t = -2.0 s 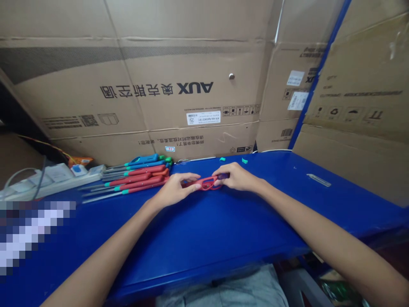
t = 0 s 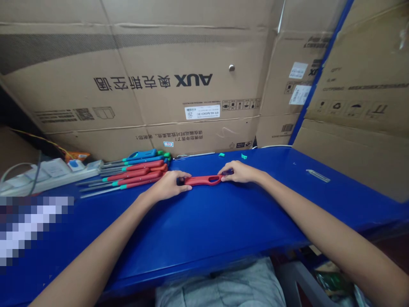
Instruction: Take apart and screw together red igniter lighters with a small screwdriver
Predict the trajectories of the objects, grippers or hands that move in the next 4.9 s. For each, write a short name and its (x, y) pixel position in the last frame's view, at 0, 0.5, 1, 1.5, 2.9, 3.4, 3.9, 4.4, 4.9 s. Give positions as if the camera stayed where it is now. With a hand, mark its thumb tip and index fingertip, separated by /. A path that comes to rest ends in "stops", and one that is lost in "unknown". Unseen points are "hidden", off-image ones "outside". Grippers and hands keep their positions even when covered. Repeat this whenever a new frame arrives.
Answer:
red lighter casing: (203, 180) (205, 180) (205, 180) (205, 178) (202, 172) (204, 169) (244, 144) (233, 148) (228, 150)
left hand: (192, 188)/(192, 178) (193, 186)/(193, 177) (193, 186)/(194, 177) (193, 183)/(195, 176) (194, 180)/(193, 173) (196, 179)/(195, 169) (193, 184)/(194, 173) (194, 184)/(195, 180) (194, 184)/(195, 181)
right hand: (222, 180)/(218, 176) (225, 179)/(221, 174) (226, 178)/(224, 175) (226, 175)/(223, 173) (220, 172)/(219, 171) (218, 170)/(216, 167) (253, 144)/(253, 140) (247, 150)/(245, 147) (240, 153)/(242, 150)

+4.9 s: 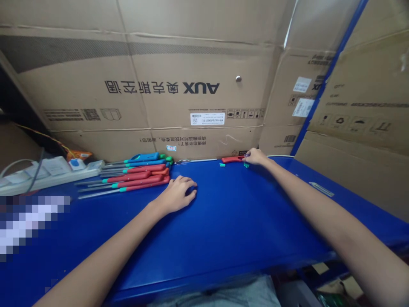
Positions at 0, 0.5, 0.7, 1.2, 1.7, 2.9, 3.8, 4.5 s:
red lighter casing: (234, 159) (247, 158) stops
green plastic trigger piece: (246, 165) (248, 164) (238, 169) (224, 168) (229, 166) (270, 162) stops
left hand: (196, 191)/(197, 187) (196, 191)/(197, 187) (196, 191)/(197, 188) (196, 192)/(198, 188) (196, 191)/(197, 187) (196, 190)/(198, 187) (196, 191)/(197, 187) (148, 179)/(142, 173)
right hand: (243, 161)/(245, 158) (246, 165)/(247, 162) (236, 169)/(238, 168) (223, 166)/(224, 167) (232, 164)/(228, 164) (240, 160)/(240, 159) (224, 162)/(223, 157) (226, 169)/(225, 172)

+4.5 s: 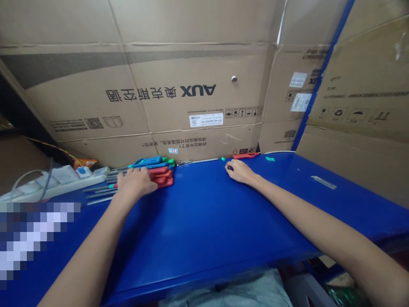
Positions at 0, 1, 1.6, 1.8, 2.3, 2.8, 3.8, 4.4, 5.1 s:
red igniter lighter with metal tube: (151, 173) (205, 195) (208, 198) stops
small purple-handled screwdriver: (230, 168) (240, 150) (228, 165) (228, 164) (230, 163) (228, 166) (221, 170) stops
left hand: (152, 182)/(146, 177) (215, 198)/(219, 192) (219, 204)/(213, 198) (219, 204)/(212, 198) (219, 204)/(214, 198) (219, 206)/(213, 200) (219, 205)/(214, 198) (219, 204)/(214, 197) (213, 204)/(208, 200)
right hand: (227, 168)/(227, 171) (232, 141)/(230, 158) (217, 160)/(228, 171) (217, 159)/(228, 170) (217, 159)/(230, 169) (215, 162)/(229, 172) (211, 182)/(215, 179) (215, 174)/(219, 166) (215, 174)/(212, 162)

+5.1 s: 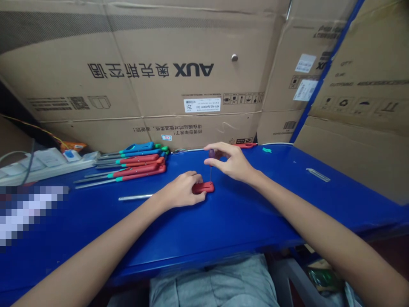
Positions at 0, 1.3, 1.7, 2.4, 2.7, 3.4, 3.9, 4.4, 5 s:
left hand: (204, 193)/(199, 188) (215, 192)/(207, 186) stops

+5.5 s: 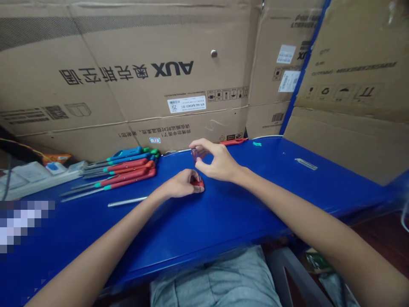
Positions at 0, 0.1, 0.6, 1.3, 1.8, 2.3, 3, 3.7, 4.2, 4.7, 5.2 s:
red igniter lighter with metal tube: (197, 184) (197, 185) (197, 185) (196, 184) (198, 187) (197, 187) (197, 187) (183, 188) (197, 184) (198, 174) (202, 183)
small purple-handled screwdriver: (194, 156) (194, 156) (198, 152) (198, 152) (202, 146) (206, 165) (203, 166) hidden hidden (242, 159) (244, 158)
small green plastic collar: hidden hidden hidden hidden hidden (151, 196) (151, 196) hidden hidden (184, 177) (195, 170)
left hand: (204, 190)/(199, 187) (204, 190)/(200, 186) (204, 190)/(200, 185) (203, 190)/(200, 185) (204, 181)/(200, 184) (201, 177)/(197, 183) (193, 165)/(190, 174) (180, 195)/(176, 189) (193, 190)/(190, 184) (186, 179)/(186, 178) (188, 188)/(181, 197)
right hand: (199, 161)/(190, 149) (195, 163)/(189, 151) (193, 160)/(191, 151) (195, 160)/(194, 151) (205, 152)/(197, 141) (204, 168)/(198, 170) (193, 172)/(193, 174) (289, 154)/(286, 155) (217, 177)/(215, 168) (212, 177)/(217, 174) (218, 179)/(221, 176)

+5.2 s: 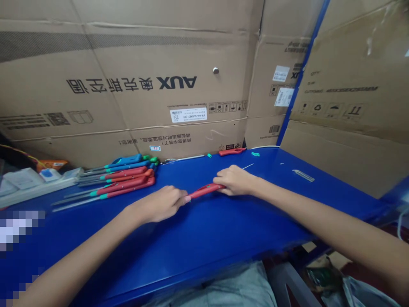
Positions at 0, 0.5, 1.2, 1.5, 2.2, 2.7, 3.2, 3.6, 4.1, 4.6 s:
red igniter lighter with metal tube: (202, 191) (252, 173) (265, 184) (256, 190) (254, 189) (262, 186) (258, 181) (199, 187) (192, 192) (189, 191)
small purple-handled screwdriver: (244, 167) (304, 168) (335, 188) (314, 186) (296, 180) (256, 174) (249, 166) (229, 166) (231, 178) (230, 176)
small green plastic collar: (196, 178) (205, 172) hidden hidden (174, 188) (211, 154) (215, 153) stops
left hand: (189, 197)/(181, 206) (202, 183)/(200, 164) (216, 177)/(217, 181) (215, 182)/(213, 189) (181, 193)/(184, 190) (214, 156)/(212, 153) (213, 152)/(210, 155) (182, 187)/(176, 195) (193, 196)/(191, 191) (191, 195)/(185, 194)
right hand: (218, 188)/(221, 184) (262, 176)/(267, 176) (275, 191)/(284, 194) (258, 197)/(263, 190) (251, 193)/(254, 198) (225, 194)/(229, 192) (220, 186)/(224, 184) (195, 193)/(198, 181) (196, 197)/(196, 188) (195, 193)/(199, 188)

